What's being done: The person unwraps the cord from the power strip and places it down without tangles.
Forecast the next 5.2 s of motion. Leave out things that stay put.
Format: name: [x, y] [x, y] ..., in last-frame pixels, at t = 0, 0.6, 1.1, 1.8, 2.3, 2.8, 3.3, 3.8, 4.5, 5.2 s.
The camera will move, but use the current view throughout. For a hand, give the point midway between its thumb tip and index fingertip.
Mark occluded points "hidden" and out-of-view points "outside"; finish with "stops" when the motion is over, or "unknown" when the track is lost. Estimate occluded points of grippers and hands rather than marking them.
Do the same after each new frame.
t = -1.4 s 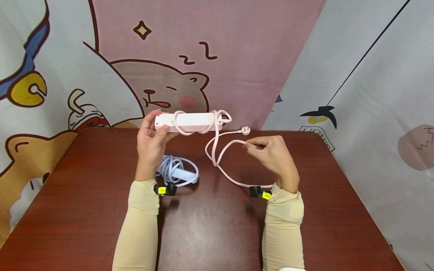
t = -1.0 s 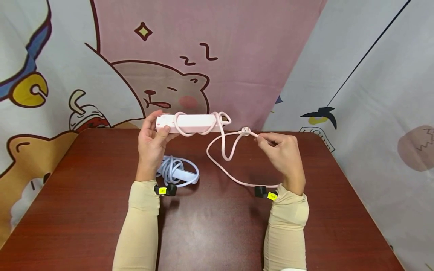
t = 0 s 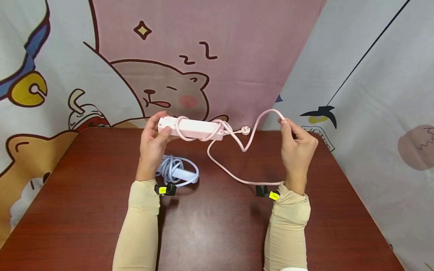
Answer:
pink power strip with cord: [193, 129] [191, 133] [193, 131] [190, 128] [189, 128] [189, 127] [188, 123] [186, 121] [189, 121] [191, 132]
left hand: [172, 119] [168, 117] [171, 118] [166, 117] [165, 117] [164, 116] [163, 116] [163, 117] [169, 119] [171, 120]
right hand: [289, 119] [281, 125] [251, 138] [235, 135] [242, 129] [247, 128] [241, 137] [241, 143] [254, 134] [271, 119]

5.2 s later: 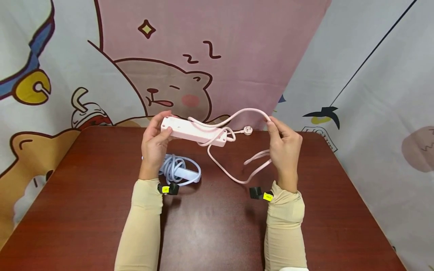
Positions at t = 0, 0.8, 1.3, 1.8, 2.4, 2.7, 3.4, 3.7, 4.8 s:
pink power strip with cord: [195, 132] [186, 121] [184, 119] [184, 119] [184, 120] [184, 120] [176, 124] [165, 127] [160, 142]
left hand: [174, 119] [162, 114] [162, 114] [164, 115] [166, 117] [168, 119] [162, 126] [149, 131] [143, 149]
right hand: [274, 119] [269, 131] [266, 137] [263, 140] [283, 123] [293, 120] [302, 123] [295, 130] [273, 135]

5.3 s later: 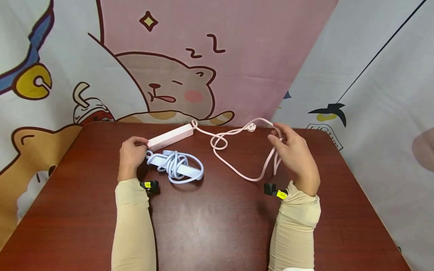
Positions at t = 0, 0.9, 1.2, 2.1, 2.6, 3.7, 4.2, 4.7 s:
light blue power strip with cord: [176, 166] [176, 166] [176, 166] [174, 166] [183, 168] [183, 123] [190, 106] [198, 109]
left hand: [149, 144] [149, 141] [143, 138] [160, 164] [172, 163] [164, 125] [172, 115] [182, 117]
right hand: [277, 129] [272, 126] [271, 122] [191, 175] [206, 171] [236, 129] [235, 135] [237, 155]

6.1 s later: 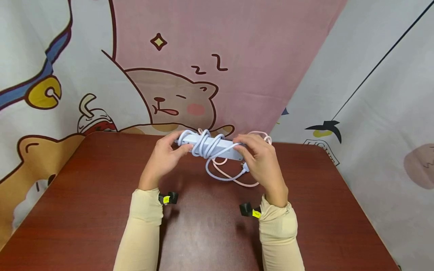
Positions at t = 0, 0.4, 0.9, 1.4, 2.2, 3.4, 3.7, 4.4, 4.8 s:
light blue power strip with cord: [211, 146] [201, 134] [196, 125] [197, 127] [199, 138] [196, 141] [193, 137] [188, 132] [186, 130]
left hand: [195, 139] [183, 132] [176, 128] [178, 128] [181, 133] [179, 135] [176, 132] [170, 128] [167, 127]
right hand: [239, 145] [240, 143] [237, 144] [240, 143] [246, 140] [253, 133] [252, 134] [243, 143] [243, 151]

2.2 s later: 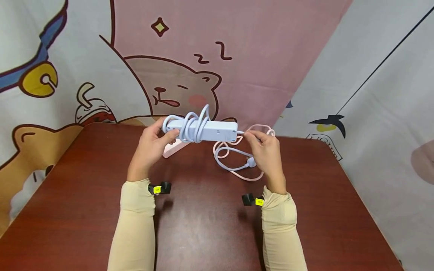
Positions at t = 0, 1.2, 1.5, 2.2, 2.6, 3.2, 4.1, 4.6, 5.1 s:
light blue power strip with cord: [201, 130] [199, 133] [196, 129] [190, 124] [189, 122] [186, 118] [191, 123] [198, 133] [201, 139]
left hand: [182, 126] [181, 127] [178, 124] [171, 120] [168, 119] [166, 117] [171, 120] [178, 125] [183, 128]
right hand: [250, 133] [257, 126] [256, 127] [247, 136] [247, 145] [248, 157] [248, 150] [250, 141] [254, 135]

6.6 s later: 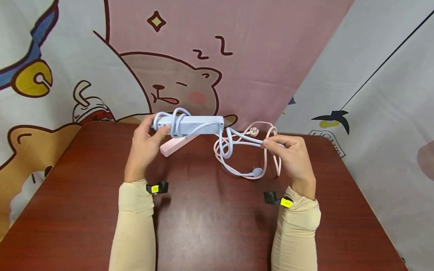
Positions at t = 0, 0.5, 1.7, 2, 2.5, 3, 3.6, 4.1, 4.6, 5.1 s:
light blue power strip with cord: [190, 125] [187, 120] [206, 141] [221, 160] [219, 175] [218, 191] [206, 158] [193, 130] [191, 125] [197, 134]
left hand: [171, 120] [167, 117] [187, 129] [205, 140] [207, 151] [211, 165] [189, 144] [174, 125] [171, 120] [176, 125]
right hand: [269, 143] [265, 150] [255, 149] [253, 144] [228, 151] [219, 158] [225, 153] [229, 148] [233, 143] [242, 137]

